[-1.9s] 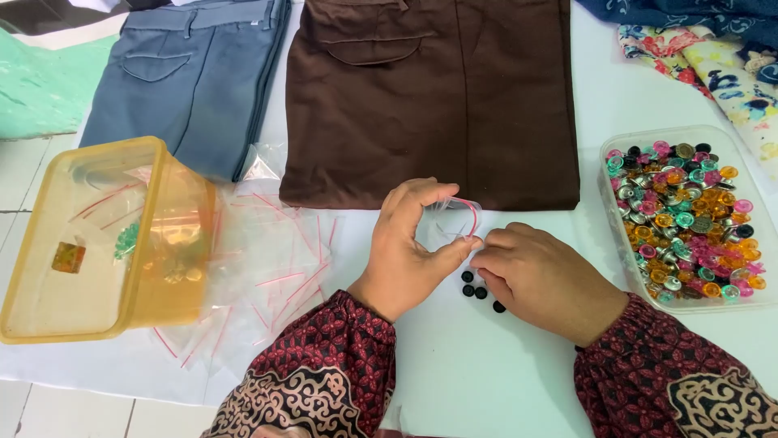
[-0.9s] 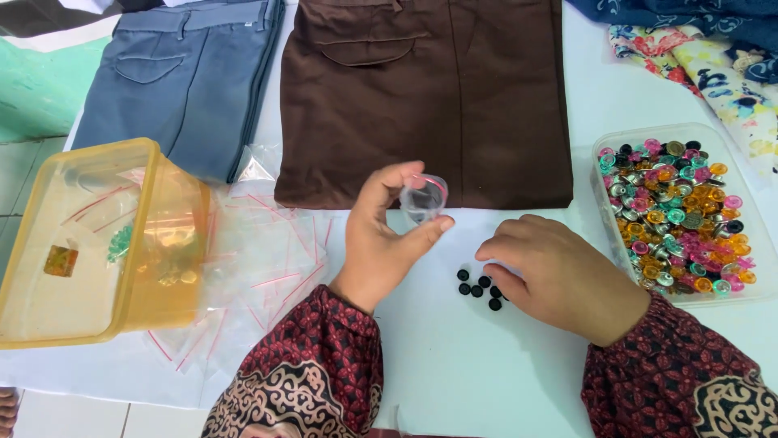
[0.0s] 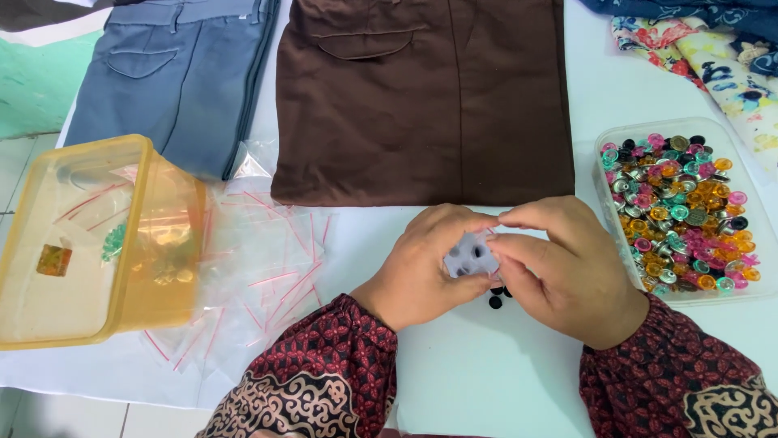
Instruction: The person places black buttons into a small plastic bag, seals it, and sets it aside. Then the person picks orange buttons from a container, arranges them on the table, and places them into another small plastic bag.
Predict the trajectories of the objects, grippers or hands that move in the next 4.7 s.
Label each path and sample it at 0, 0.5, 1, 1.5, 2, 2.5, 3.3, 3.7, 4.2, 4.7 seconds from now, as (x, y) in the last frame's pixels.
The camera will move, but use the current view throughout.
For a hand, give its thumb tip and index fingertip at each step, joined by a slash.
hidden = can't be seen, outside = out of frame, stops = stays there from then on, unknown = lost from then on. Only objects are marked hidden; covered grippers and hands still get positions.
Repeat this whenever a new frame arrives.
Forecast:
small clear zip bag with red seal: (470, 255) (423, 200) (444, 221) (447, 225) (408, 188) (433, 210) (418, 195) (440, 217) (468, 257) (431, 209)
black button: hidden (512, 279) (497, 234) hidden hidden hidden hidden hidden hidden hidden
black button: (462, 273) (462, 273) (462, 273) (462, 273) (462, 273) (462, 273) (462, 273) (472, 264) (489, 249) hidden
left hand: (497, 279)/(495, 226) (447, 217)/(426, 170) (471, 241)/(456, 189) (469, 242)/(463, 191) (429, 199)/(405, 158) (456, 226)/(441, 179) (440, 210)/(418, 163) (459, 232)/(451, 183) (493, 275)/(497, 227) (454, 229)/(434, 176)
right hand: (506, 248)/(496, 244) (524, 280)/(506, 283) (517, 249)/(518, 259) (494, 247)/(494, 248) (504, 234)/(496, 224) (477, 282)/(481, 286) (472, 270)/(456, 268) (472, 275)/(474, 282) (501, 249)/(491, 233) (508, 306)/(503, 285)

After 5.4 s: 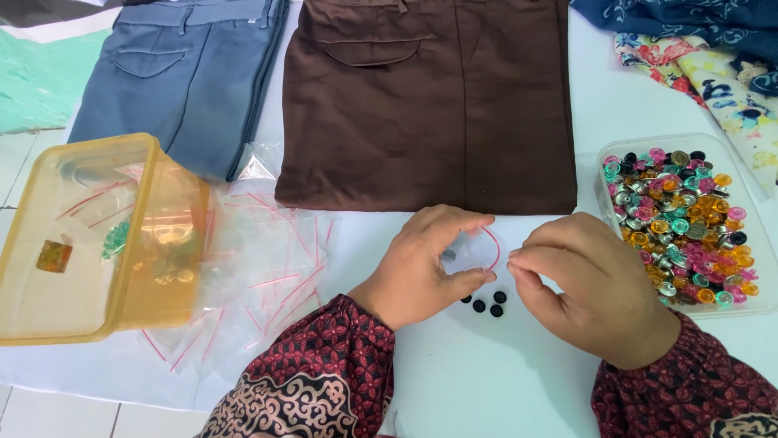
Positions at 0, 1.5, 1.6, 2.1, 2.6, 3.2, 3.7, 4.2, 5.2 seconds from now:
small clear zip bag with red seal: (469, 252) (472, 254) (477, 265) (425, 210) (448, 229) (434, 210) (446, 220) (481, 272) (448, 224)
black button: (500, 297) (515, 258) (495, 254) hidden hidden hidden hidden hidden hidden
black button: (496, 310) (496, 310) (496, 310) (496, 310) (512, 257) hidden hidden hidden hidden
black button: (479, 305) (479, 305) (479, 305) (479, 305) (479, 305) (479, 305) (495, 289) (516, 268) hidden
left hand: (489, 275)/(488, 223) (494, 280)/(491, 224) (498, 288)/(501, 237) (450, 225)/(424, 174) (476, 246)/(459, 193) (455, 228)/(437, 176) (468, 238)/(450, 185) (504, 295)/(509, 242) (471, 244)/(456, 188)
right hand: (516, 260)/(519, 263) (519, 263)/(516, 249) (514, 263)/(507, 241) (495, 328)/(492, 303) (517, 263)/(514, 256) (477, 296)/(479, 275) (479, 307)/(465, 303) (519, 276)/(514, 282) (476, 310)/(471, 324)

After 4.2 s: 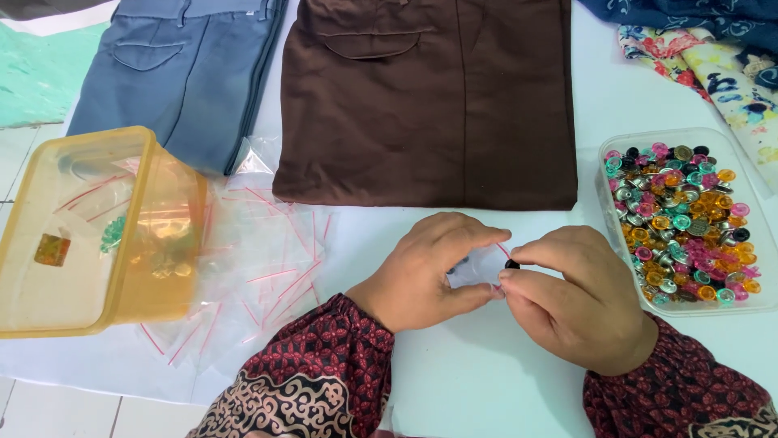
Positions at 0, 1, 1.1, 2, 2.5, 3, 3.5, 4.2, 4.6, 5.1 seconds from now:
small clear zip bag with red seal: (478, 268) (444, 220) (447, 227) (460, 250) (467, 245) (479, 254) (497, 253) (494, 239) (492, 220) (495, 219)
left hand: (500, 291)/(506, 238) (468, 240)/(452, 183) (474, 248)/(459, 190) (486, 271)/(484, 216) (492, 281)/(486, 211) (463, 237)/(468, 233) (482, 257)/(489, 261) (488, 263)/(486, 245) (488, 266)/(481, 226) (484, 248)/(481, 231)
right hand: (516, 272)/(510, 278) (472, 307)/(468, 320) (474, 302)/(466, 312) (482, 285)/(487, 259) (503, 265)/(498, 259) (522, 248)/(511, 247) (536, 244)/(549, 223) (503, 246)/(498, 235) (499, 252)/(492, 232) (503, 244)/(497, 225)

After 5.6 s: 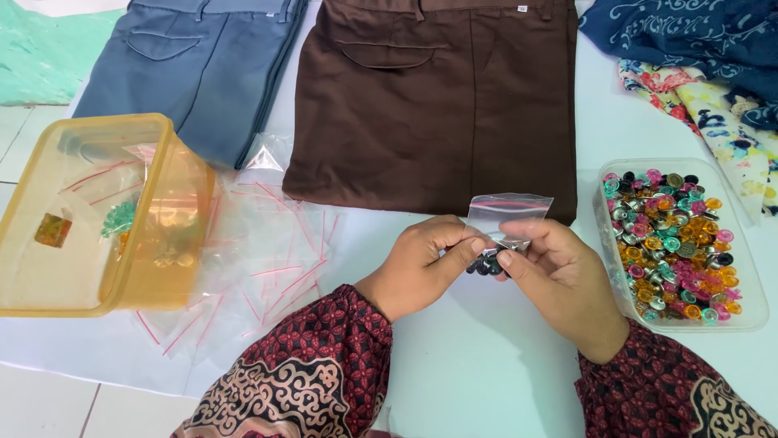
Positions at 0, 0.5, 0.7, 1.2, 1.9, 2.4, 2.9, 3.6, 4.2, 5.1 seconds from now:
small clear zip bag with red seal: (502, 235) (491, 240) (487, 222) (492, 232) (496, 248) (504, 259) (497, 264) (501, 271) (494, 252) (499, 252)
left hand: (482, 236)/(488, 247) (461, 236)/(465, 191) (459, 230)/(459, 185) (467, 244)/(474, 191) (472, 246)/(478, 196) (488, 256)/(491, 240) (495, 284)/(493, 259) (487, 270)/(486, 282) (488, 249)/(488, 263) (490, 261)/(486, 269)
right hand: (506, 257)/(503, 232) (491, 274)/(530, 225) (492, 278)/(563, 245) (495, 263)/(479, 255) (495, 263)/(489, 238) (506, 263)/(496, 235) (505, 266)/(497, 240) (508, 267)/(502, 238) (503, 266)/(516, 207) (513, 260)/(527, 201)

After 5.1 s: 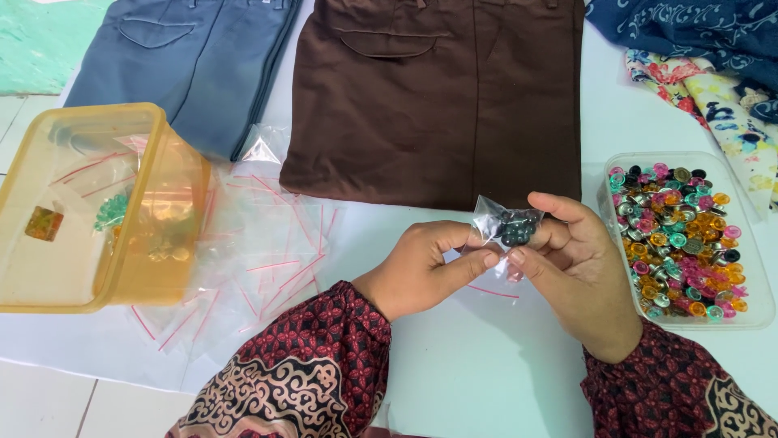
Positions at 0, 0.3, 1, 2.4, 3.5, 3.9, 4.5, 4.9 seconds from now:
small clear zip bag with red seal: (503, 247) (501, 247) (504, 246) (496, 249) (499, 245) (503, 243) (487, 236) (492, 258)
left hand: (495, 256)/(491, 264) (491, 252)/(488, 266) (492, 255)/(496, 249) (494, 256)/(496, 263) (494, 253)/(501, 256) (492, 249)/(490, 257) (481, 238)/(479, 242) (482, 237)/(479, 253)
right hand: (517, 254)/(533, 194) (512, 259)/(530, 201) (523, 256)/(545, 200) (513, 261)/(512, 227) (518, 256)/(519, 223) (520, 254)/(526, 220) (537, 244)/(524, 216) (515, 263)/(505, 250)

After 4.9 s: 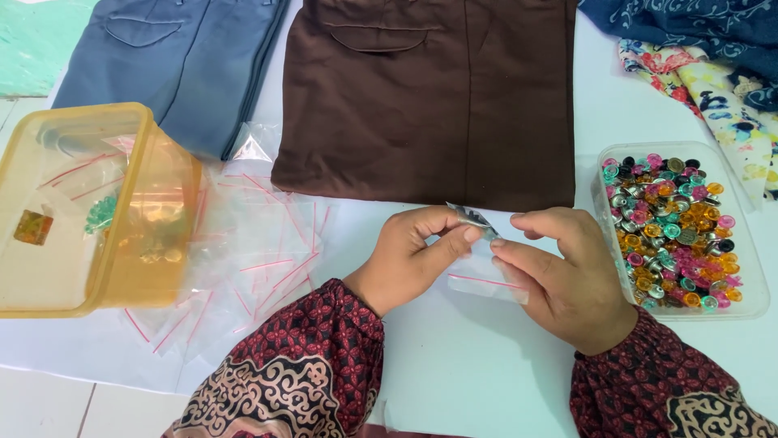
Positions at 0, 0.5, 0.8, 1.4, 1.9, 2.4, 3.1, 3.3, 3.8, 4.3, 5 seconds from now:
small clear zip bag with red seal: (486, 253) (501, 260) (488, 266) (499, 263) (506, 262) (506, 260) (503, 260) (503, 260) (504, 260) (502, 254) (501, 275)
left hand: (476, 232)/(473, 249) (469, 263)/(501, 226) (475, 255)/(497, 250) (485, 257)/(494, 230) (493, 261)/(497, 249) (489, 261)/(491, 258) stops
right hand: (510, 258)/(499, 245) (515, 249)/(507, 240) (498, 267)/(492, 250) (497, 255)/(497, 265) (499, 251)/(497, 263) (501, 251)/(500, 261) (499, 250)/(497, 266) (499, 249)/(498, 264) (500, 248)/(497, 265) (498, 246)/(494, 255) (499, 252)/(502, 264)

